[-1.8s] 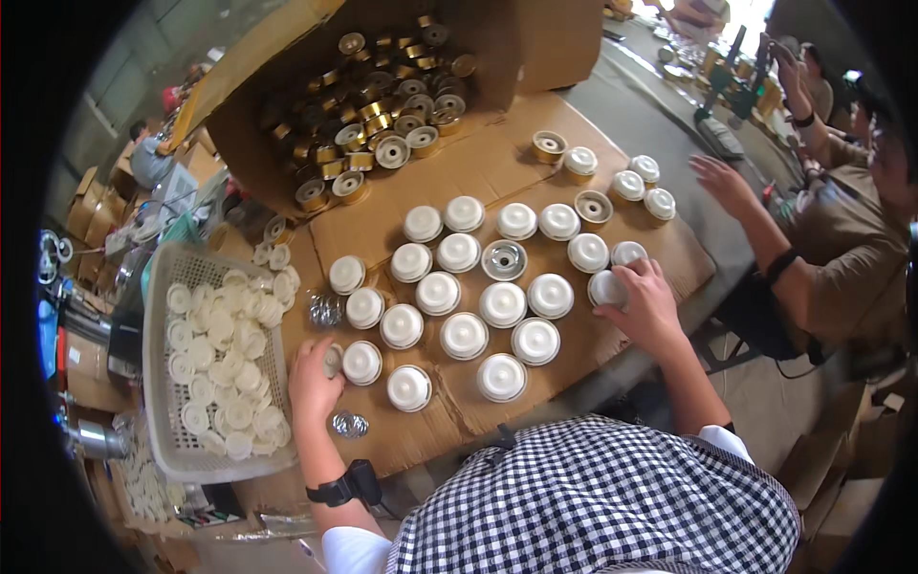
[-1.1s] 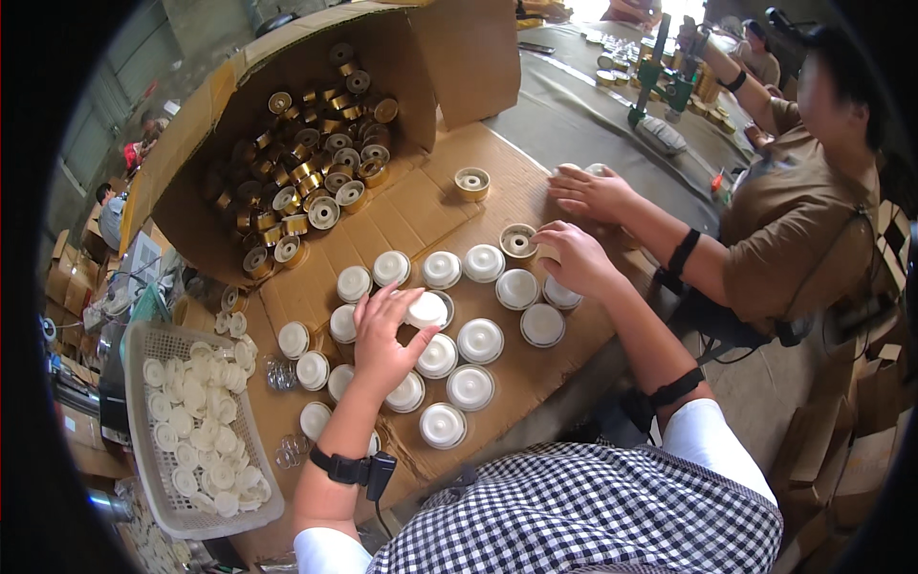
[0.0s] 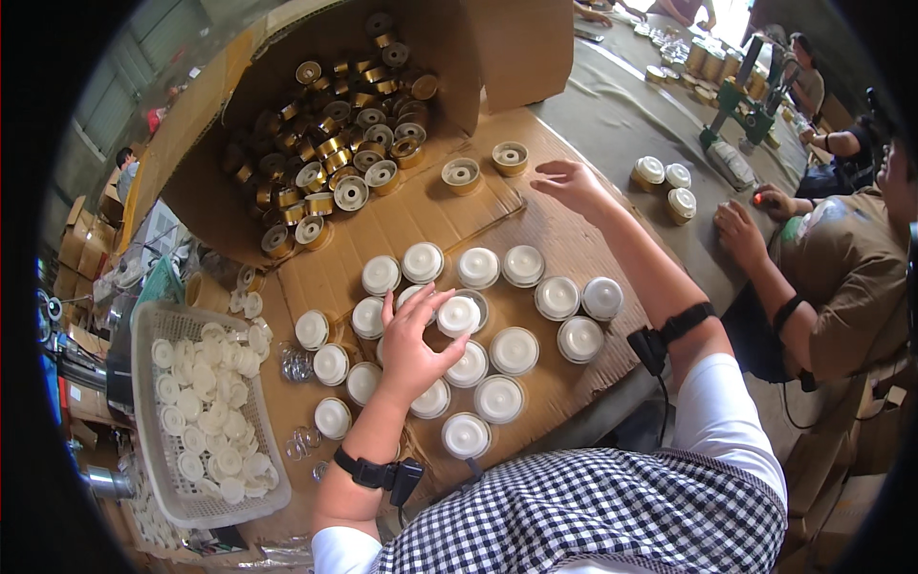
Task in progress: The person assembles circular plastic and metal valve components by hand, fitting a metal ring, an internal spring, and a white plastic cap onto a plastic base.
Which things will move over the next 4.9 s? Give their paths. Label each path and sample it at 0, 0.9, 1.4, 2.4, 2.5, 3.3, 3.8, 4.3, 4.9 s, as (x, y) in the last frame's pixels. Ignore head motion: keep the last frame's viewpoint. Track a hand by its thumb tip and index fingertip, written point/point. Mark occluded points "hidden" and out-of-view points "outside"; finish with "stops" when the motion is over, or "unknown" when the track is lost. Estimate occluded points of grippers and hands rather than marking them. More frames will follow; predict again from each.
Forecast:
group of white-capped gold valves: (459, 342) (459, 342) (459, 342) (450, 331) (453, 331) (501, 311) (509, 317) (521, 306) (612, 234)
left hand: (462, 339)/(452, 296) (356, 379)/(315, 311) (401, 452)/(345, 387) (317, 322)/(305, 302) (324, 315)/(314, 295) (414, 272)/(400, 249) (448, 448)/(404, 343) (494, 416)/(450, 319) (578, 313)/(560, 223)
right hand: (530, 185)/(536, 173) (553, 414)/(593, 353) (497, 443)/(507, 382) (492, 442)/(514, 375) (491, 443)/(512, 376) (503, 421)/(531, 363) (567, 410)/(643, 334) (549, 413)/(622, 333) (608, 319)/(674, 250)

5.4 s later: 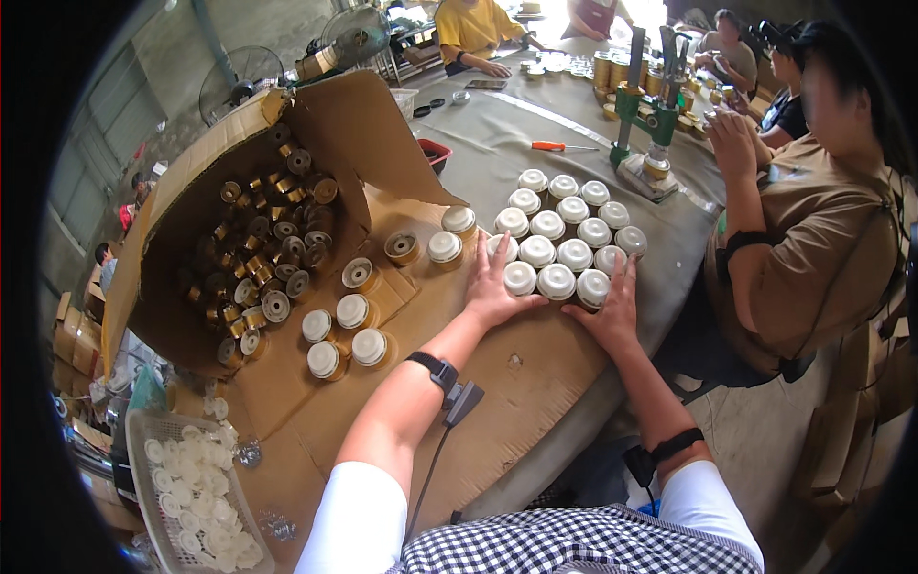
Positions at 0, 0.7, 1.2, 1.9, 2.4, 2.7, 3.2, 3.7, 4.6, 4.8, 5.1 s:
large cardboard box: (258, 222) (258, 222) (258, 222) (258, 222) (258, 222) (258, 222) (258, 222) (229, 234) (203, 289) (198, 285) (206, 264)
group of white-capped gold valves: (564, 237) (566, 226) (566, 226) (553, 226) (525, 237) stops
four white-capped gold valves: (343, 336) (345, 331) (449, 297) (499, 261) (501, 253) hidden hidden hidden hidden hidden hidden
left hand: (544, 305)/(506, 231) (299, 313)/(295, 300) (447, 290)/(409, 266) (504, 240)/(466, 209) (349, 341)/(321, 313) (297, 371)/(271, 356) (295, 374)/(274, 363) (296, 375)/(275, 364) (330, 388)/(275, 347) stops
right hand: (563, 314)/(619, 250) (571, 298)/(626, 248) (573, 301)/(631, 252) (579, 289)/(632, 252) (603, 272)/(637, 245) (467, 262)/(467, 216) (197, 211)/(213, 192) (149, 219)/(163, 196) (165, 353)/(180, 344) (165, 348)/(185, 357) (177, 290)/(203, 311)

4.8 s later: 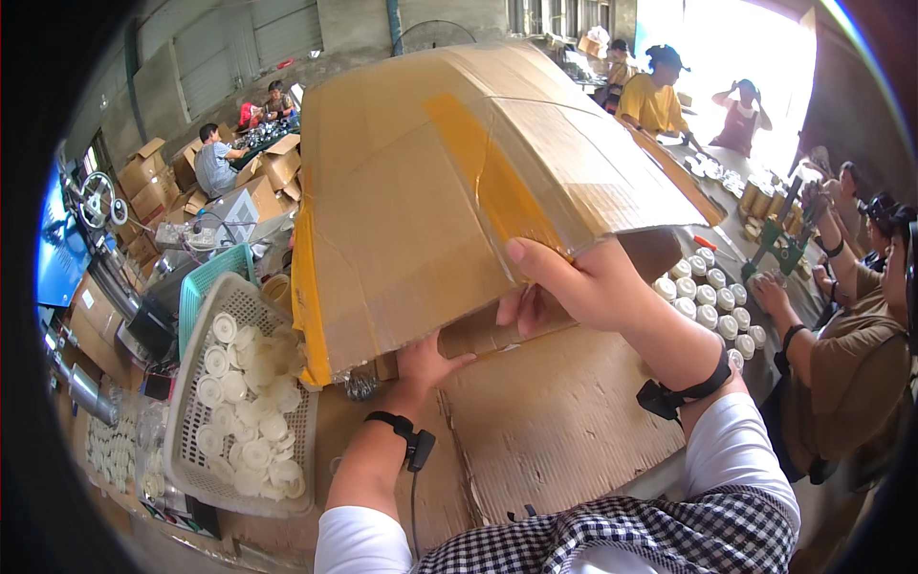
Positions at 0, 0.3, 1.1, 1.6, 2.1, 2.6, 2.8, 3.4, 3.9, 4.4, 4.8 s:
large cardboard box: (466, 208) (468, 195) (487, 223) (474, 199) (506, 201) stops
gold-rimmed valve base: hidden hidden hidden hidden hidden hidden hidden (556, 353) (530, 453) (497, 464) (503, 462)
gold-rimmed valve base: hidden hidden hidden hidden hidden hidden hidden hidden (524, 456) (541, 482) (541, 482)
gold-rimmed valve base: hidden hidden hidden hidden hidden hidden hidden (571, 375) (579, 468) stops
gold-rimmed valve base: hidden (572, 318) (572, 318) (572, 318) (572, 318) (572, 318) (572, 318) (572, 318) (572, 318) (572, 318) (511, 415)
gold-rimmed valve base: hidden hidden hidden hidden hidden hidden hidden (541, 336) (541, 336) (541, 378) (555, 393)
gold-rimmed valve base: hidden hidden hidden hidden hidden hidden hidden (513, 325) (527, 378) stops
gold-rimmed valve base: hidden hidden hidden hidden hidden (657, 300) (657, 300) (643, 357) (627, 382) stops
left hand: (474, 364)/(438, 305) (469, 361)/(451, 304) (473, 368)/(447, 314) (468, 365)/(438, 303) (463, 359)/(442, 302) (460, 356)/(440, 305) (468, 345)/(450, 298) (517, 371)/(509, 333) (490, 445)/(485, 424) (459, 438)/(448, 426) (523, 434)/(508, 395)
right hand: (512, 242)/(498, 264) (502, 200)/(498, 234) (529, 279)/(523, 305) (487, 172)/(477, 196) (570, 325)/(575, 302) (567, 268)/(582, 256) (568, 290)/(576, 268) (555, 373)/(556, 337) (566, 393)/(558, 357) (541, 401)/(526, 379) (539, 405)/(530, 386)

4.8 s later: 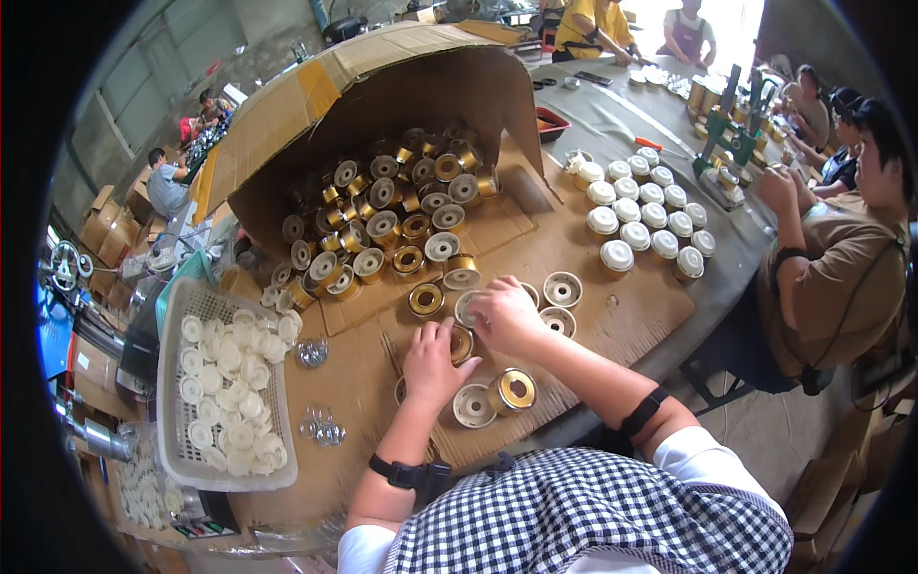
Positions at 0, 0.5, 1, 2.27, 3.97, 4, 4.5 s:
gold-rimmed valve base: (453, 342) (437, 361) (471, 370) stops
gold-rimmed valve base: (473, 309) (517, 359) stops
gold-rimmed valve base: (426, 300) (426, 300) (426, 300) (426, 300) (441, 351) (445, 348) (437, 348)
gold-rimmed valve base: (460, 273) (476, 279) (447, 262) (474, 317) stops
gold-rimmed valve base: hidden (467, 186) (467, 186) (472, 200) (501, 234) (501, 234) hidden
left hand: (473, 360)/(449, 322) (455, 375)/(439, 341) (431, 342)/(413, 340) (416, 336)/(400, 319) (457, 377)/(457, 343) (455, 377)/(451, 346) (441, 358)/(424, 352)
right hand: (483, 326)/(470, 310) (477, 269)/(477, 264) (449, 285)/(449, 263) (467, 205)/(476, 173) (486, 206)/(489, 192) (480, 207)/(484, 193) (442, 248)/(446, 217)

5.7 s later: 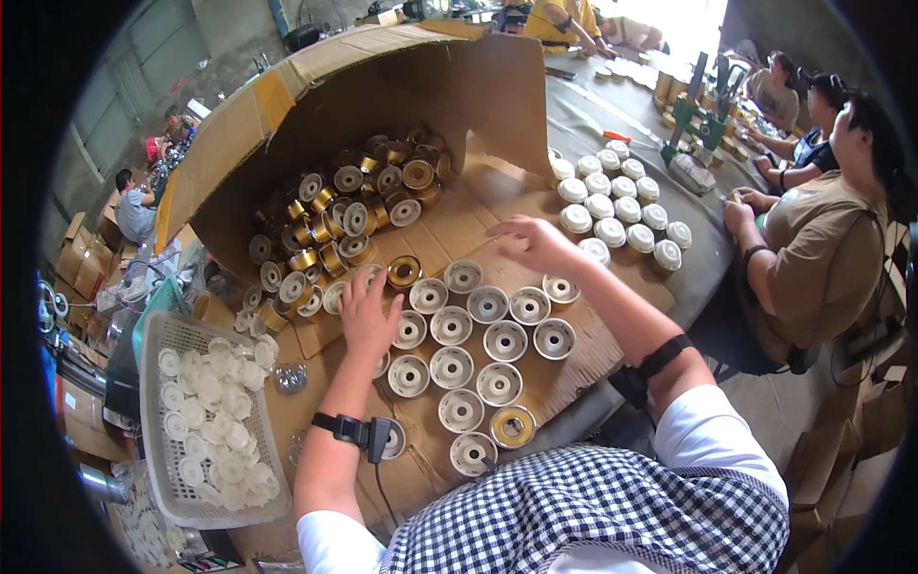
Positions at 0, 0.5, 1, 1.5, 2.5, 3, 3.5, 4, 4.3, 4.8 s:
gold-rimmed valve base: (512, 426) (512, 426) (508, 424) (557, 398) (544, 354) stops
gold-rimmed valve base: (403, 271) (403, 263) (395, 269) (402, 262) (392, 289) (353, 342) stops
bunch of metal springs: (290, 377) (290, 377) (290, 377) (290, 377) (290, 377) (290, 377) (290, 377) (293, 374) (273, 377) (467, 447)
left hand: (400, 298)/(385, 271) (405, 290)/(405, 244) (399, 282)/(396, 242) (408, 281)/(398, 267) (393, 302)/(389, 282) (468, 445)/(468, 371) (465, 409)/(441, 363) (307, 374)/(288, 359) (253, 360)/(270, 359) (440, 398)/(484, 406)
right hand: (494, 258)/(488, 240) (547, 394)/(519, 352) (514, 442)/(487, 424) (542, 422)/(554, 389) (524, 380)/(541, 309) (531, 376)/(547, 309) (540, 359)/(550, 307) (547, 351)/(560, 304) (542, 350)/(550, 304) (482, 457)/(465, 412)

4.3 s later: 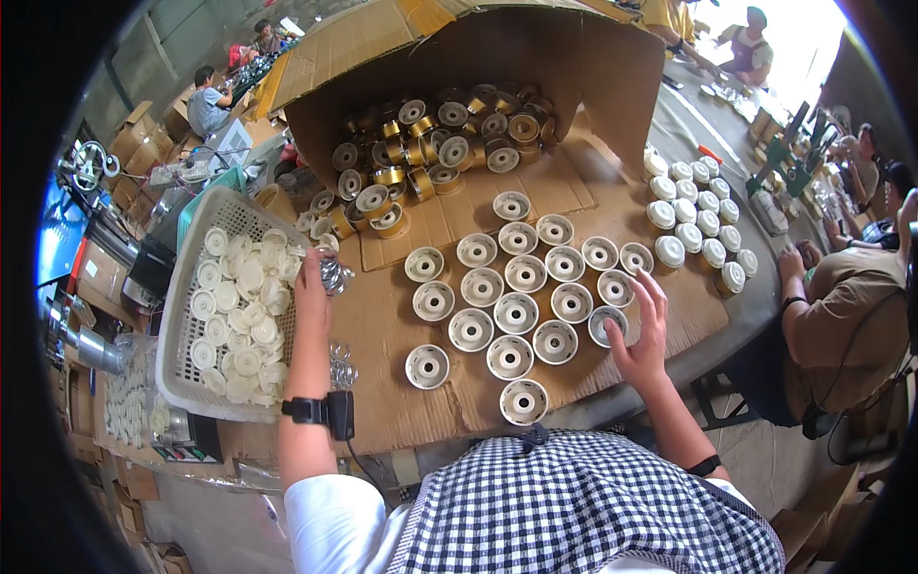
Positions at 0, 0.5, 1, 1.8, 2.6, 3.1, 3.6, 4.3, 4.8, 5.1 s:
bunch of metal springs: (331, 274) (524, 386) (542, 394) (559, 358) (556, 375) (563, 332) (547, 326) (537, 323) (503, 307) (512, 323)
metal spring: hidden hidden hidden hidden hidden hidden (560, 345) (605, 323) (610, 320) (613, 318)
metal spring: hidden hidden hidden hidden hidden hidden hidden hidden (572, 319) (557, 337)
left hand: (316, 252)/(333, 257) (512, 331)/(545, 356) (516, 351)/(548, 380) (572, 393)/(542, 344) (546, 344)/(570, 373) (566, 350)/(557, 331) (539, 323)/(537, 315) (522, 304)/(543, 321) (497, 309)/(514, 307) (524, 344)/(517, 318)
right hand: (609, 322)/(631, 281) (532, 403)/(530, 354) (565, 418)/(564, 372) (592, 350)/(576, 329) (623, 296)/(628, 262) (577, 343)/(574, 304) (566, 375)/(557, 336) (606, 342)/(604, 309) (572, 343)/(573, 324) (557, 356)/(556, 335)

